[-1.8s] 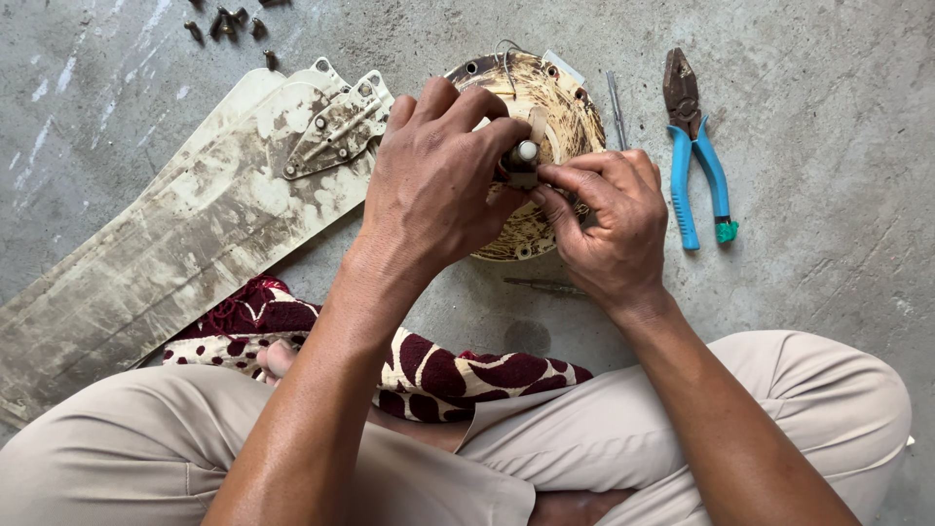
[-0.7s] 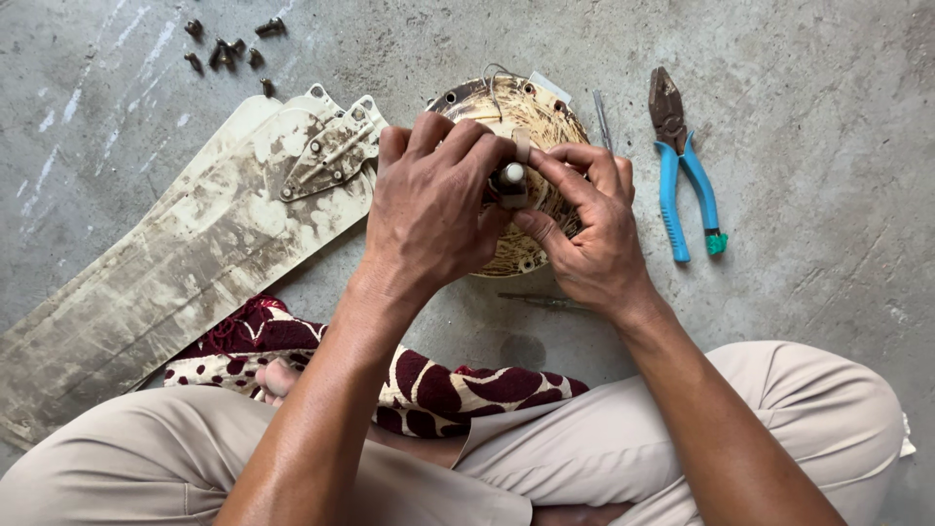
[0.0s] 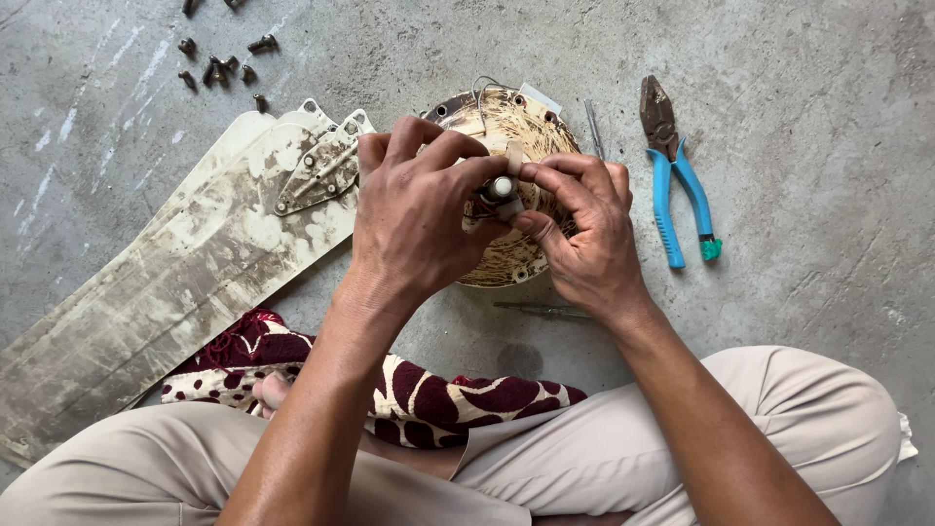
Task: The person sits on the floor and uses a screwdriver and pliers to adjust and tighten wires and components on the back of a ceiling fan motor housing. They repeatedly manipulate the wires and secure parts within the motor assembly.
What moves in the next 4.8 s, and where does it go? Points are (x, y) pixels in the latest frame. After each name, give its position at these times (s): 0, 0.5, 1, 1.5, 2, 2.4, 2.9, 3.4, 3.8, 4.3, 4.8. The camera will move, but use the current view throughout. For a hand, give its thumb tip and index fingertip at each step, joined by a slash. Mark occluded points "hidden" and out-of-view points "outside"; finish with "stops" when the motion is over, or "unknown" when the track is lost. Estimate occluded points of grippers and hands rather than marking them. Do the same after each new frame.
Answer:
round cream ceiling fan motor housing: (494, 186) (497, 184) (496, 186) (496, 185) (498, 185) (495, 186) (492, 182) (465, 153) stops
green-handled tester screwdriver: (549, 310) (549, 310) (549, 310) (549, 310) (549, 310) (549, 310) (558, 312) (597, 233) (555, 218) (555, 221) (530, 202)
left hand: (520, 224)/(501, 171) (513, 224)/(502, 171) (512, 222)/(507, 170) (496, 222)/(497, 172) (508, 213)/(501, 173) (509, 208)/(499, 170) (510, 201)/(492, 168) (488, 164)/(455, 136) stops
right hand: (510, 224)/(522, 173) (505, 230)/(519, 171) (508, 226)/(520, 173) (515, 229)/(524, 194) (516, 224)/(526, 206) (519, 217)/(540, 204) (567, 349)/(588, 306) (607, 257)/(594, 243) (552, 228)/(547, 195) (558, 232)/(551, 199) (532, 219)/(536, 187)

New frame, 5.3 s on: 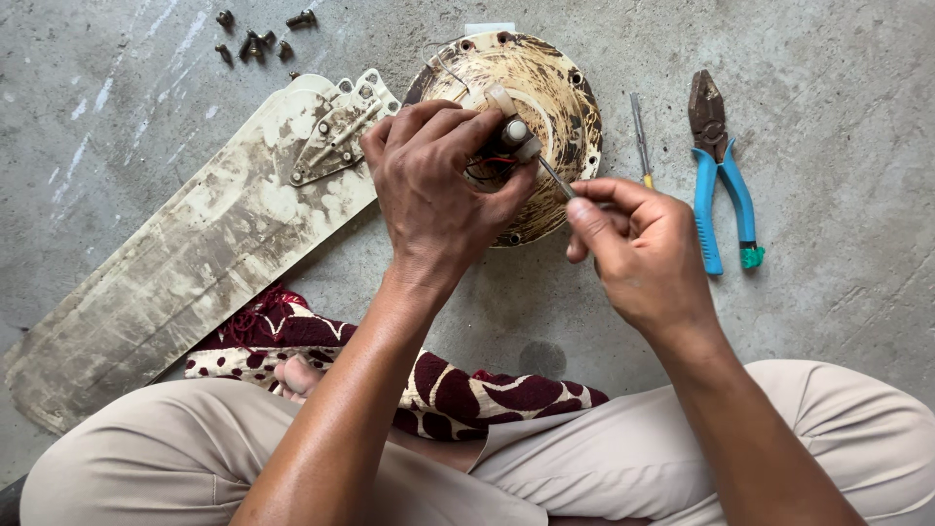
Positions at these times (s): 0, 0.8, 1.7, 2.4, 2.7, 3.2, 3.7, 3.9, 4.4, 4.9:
green-handled tester screwdriver: (567, 190) (576, 200) (568, 193) (591, 197) (587, 194) (586, 193) (578, 185) (567, 175) (579, 188) (577, 196)
right hand: (574, 207)/(569, 188) (575, 212)/(564, 196) (574, 200)/(557, 195) (573, 199)/(581, 180) (606, 191)/(592, 175) (572, 197)/(590, 186) (583, 192)/(576, 182) (571, 205)/(581, 182) (571, 207)/(562, 189) (584, 199)/(565, 183)

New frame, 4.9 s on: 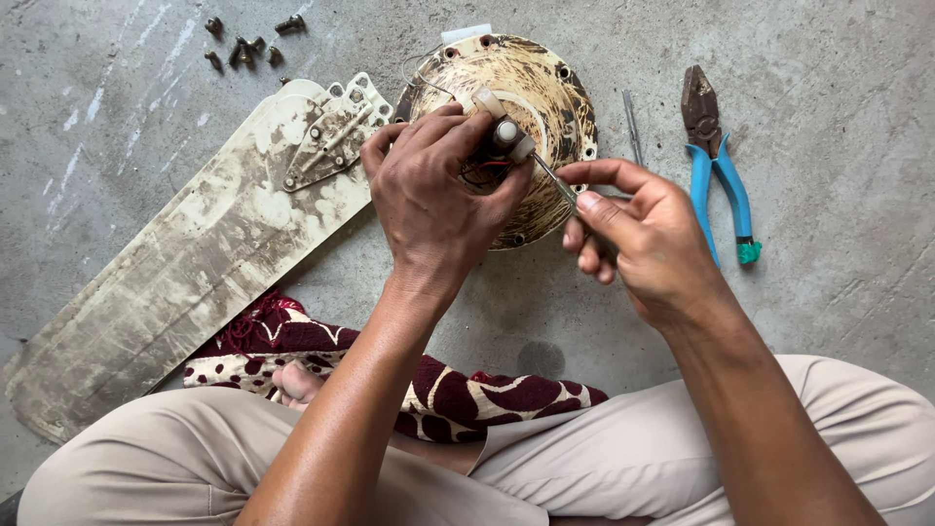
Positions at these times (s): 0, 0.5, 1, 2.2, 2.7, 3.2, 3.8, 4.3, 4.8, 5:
green-handled tester screwdriver: (571, 196) (569, 160) (582, 197) (571, 185) (578, 202) (557, 186) (581, 197) (571, 229) (551, 168) (577, 226)
right hand: (579, 197)/(559, 182) (587, 194)/(576, 178) (561, 205)/(562, 182) (575, 210)/(579, 180) (564, 219)/(570, 188) (567, 203)/(562, 196) (561, 205)/(569, 175) (579, 195)/(547, 204) (561, 197)/(561, 179) (573, 186)/(553, 184)

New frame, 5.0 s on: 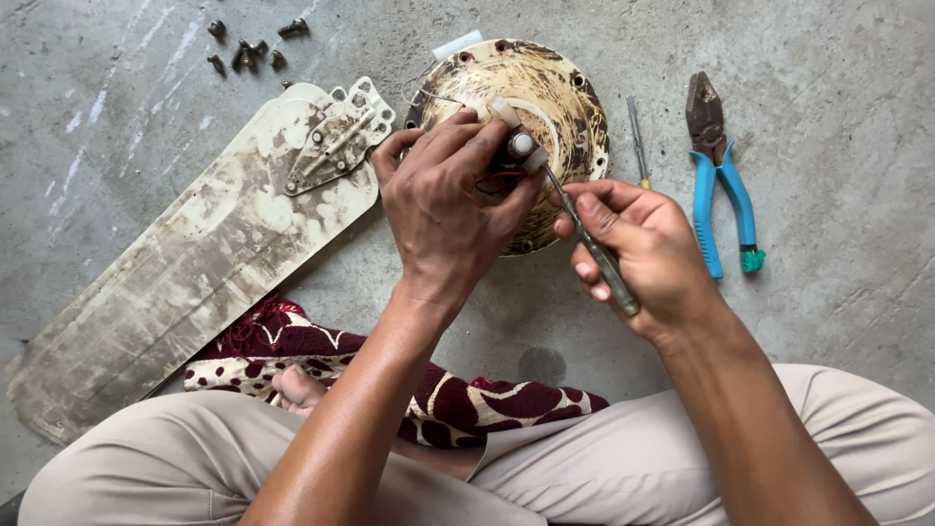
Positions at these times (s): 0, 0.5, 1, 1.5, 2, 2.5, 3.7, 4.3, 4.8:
round cream ceiling fan motor housing: (507, 146) (504, 152) (504, 150) (508, 148) (512, 147) (508, 152) (596, 196) (540, 207) (528, 205)
green-handled tester screwdriver: (590, 241) (656, 226) (672, 203) (637, 241) (667, 282) (667, 282) (667, 282) hidden hidden
white cylindrical capacitor: (457, 44) (457, 44) (457, 44) (457, 44) (457, 44) (457, 44) (457, 44) (476, 78) (443, 180)
purple-handled screwdriver: (644, 181) (644, 181) (644, 181) (644, 181) (698, 172) (687, 181) stops
left hand: (537, 171)/(503, 127) (540, 175)/(505, 129) (540, 168)/(499, 130) (560, 179)/(496, 135) (427, 118)/(391, 111) (397, 108)/(422, 132) (447, 128)/(457, 200) (458, 81)/(458, 83) (454, 198)/(423, 141)
right hand: (580, 194)/(560, 192) (628, 188)/(608, 178) (641, 211)/(643, 189) (614, 254)/(625, 210) (669, 246)/(686, 201) (607, 188)/(589, 167) (656, 181)/(710, 139) (599, 192)/(647, 175) (582, 199)/(635, 185)

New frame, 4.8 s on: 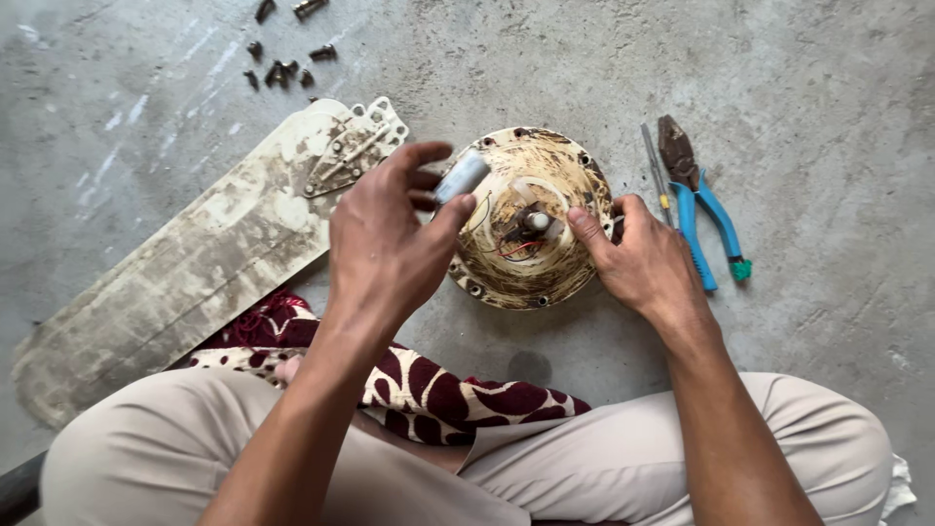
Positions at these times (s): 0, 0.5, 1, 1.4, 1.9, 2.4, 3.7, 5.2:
white cylindrical capacitor: (462, 178) (458, 183) (474, 172) (496, 214) (510, 206) (532, 192) (524, 195) (522, 193)
left hand: (463, 202)/(437, 153) (454, 206)/(436, 190) (481, 175)/(472, 161) (510, 217)/(481, 197) (517, 210)/(487, 213) (478, 197)/(470, 157) (502, 186)/(491, 162) (507, 271)/(511, 209)
right hand: (574, 213)/(621, 207) (574, 213)/(624, 198) (589, 201)/(605, 173) (580, 205)/(597, 180) (571, 213)/(579, 203) (572, 215)/(576, 208) (579, 213)/(582, 193) (549, 251)/(556, 211)

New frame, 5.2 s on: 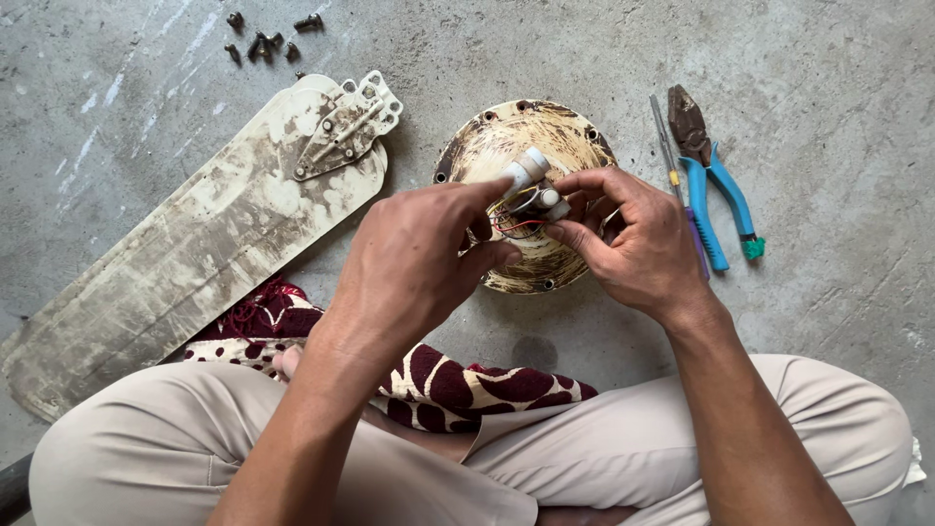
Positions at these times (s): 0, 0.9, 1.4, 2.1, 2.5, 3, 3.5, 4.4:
round cream ceiling fan motor housing: (526, 196) (530, 188) (532, 172) (537, 157) stops
white cylindrical capacitor: (523, 171) (535, 133) stops
left hand: (507, 254)/(511, 187) (532, 239)/(524, 225) (530, 210)/(523, 191) (494, 203)/(521, 190) (476, 175)/(484, 177) (520, 199)/(526, 200) (514, 201)/(532, 192) (519, 206)/(528, 204)
right hand: (551, 232)/(558, 190) (551, 213)/(567, 194) (551, 199)/(571, 159) (546, 204)/(554, 183) (552, 213)/(559, 204) (536, 215)/(546, 196) (541, 215)/(546, 190) (550, 213)/(552, 200)

